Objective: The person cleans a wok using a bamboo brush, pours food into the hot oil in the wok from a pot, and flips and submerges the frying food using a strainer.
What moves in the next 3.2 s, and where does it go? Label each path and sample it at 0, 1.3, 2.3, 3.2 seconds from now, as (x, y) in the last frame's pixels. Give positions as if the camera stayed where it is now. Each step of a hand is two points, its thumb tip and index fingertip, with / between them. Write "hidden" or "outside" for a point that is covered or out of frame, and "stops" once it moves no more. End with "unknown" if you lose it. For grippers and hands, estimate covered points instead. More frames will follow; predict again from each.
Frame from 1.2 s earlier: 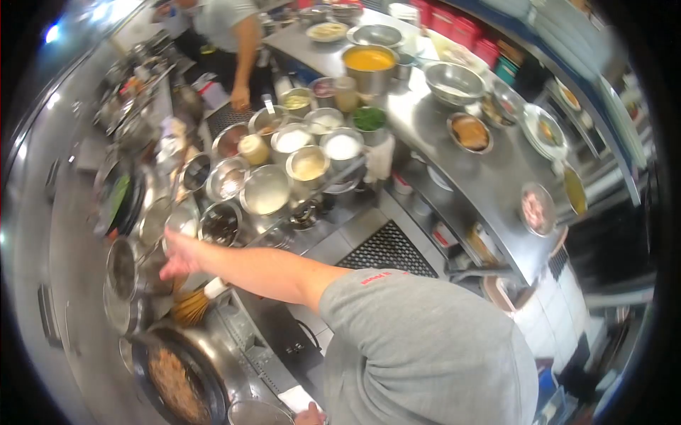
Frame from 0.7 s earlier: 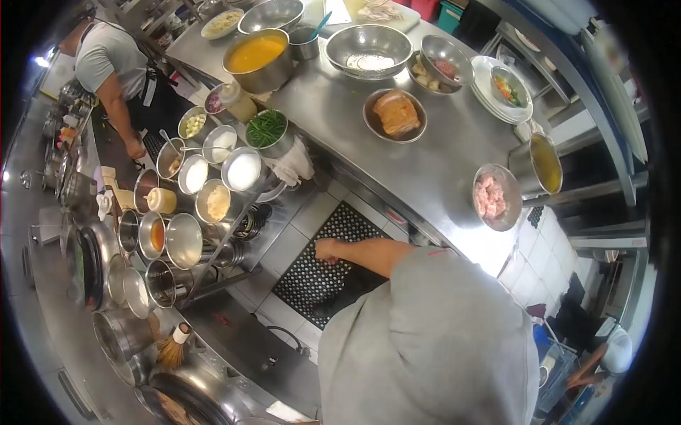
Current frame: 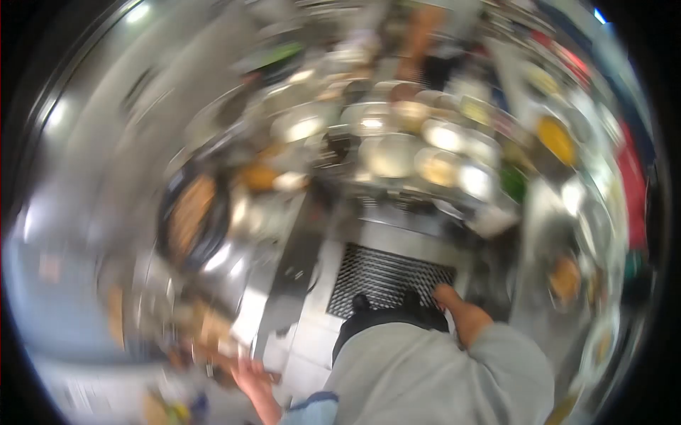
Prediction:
wire strainer with wooden handle: (191, 348) (176, 211) (179, 227) (176, 235)
left hand: (240, 355)/(236, 352) (188, 271)/(182, 268) (191, 287)/(184, 286) (203, 288)/(196, 287)
right hand: (437, 299)/(438, 296) (420, 287)/(420, 291) (418, 289)/(419, 294) (424, 298)/(424, 296)

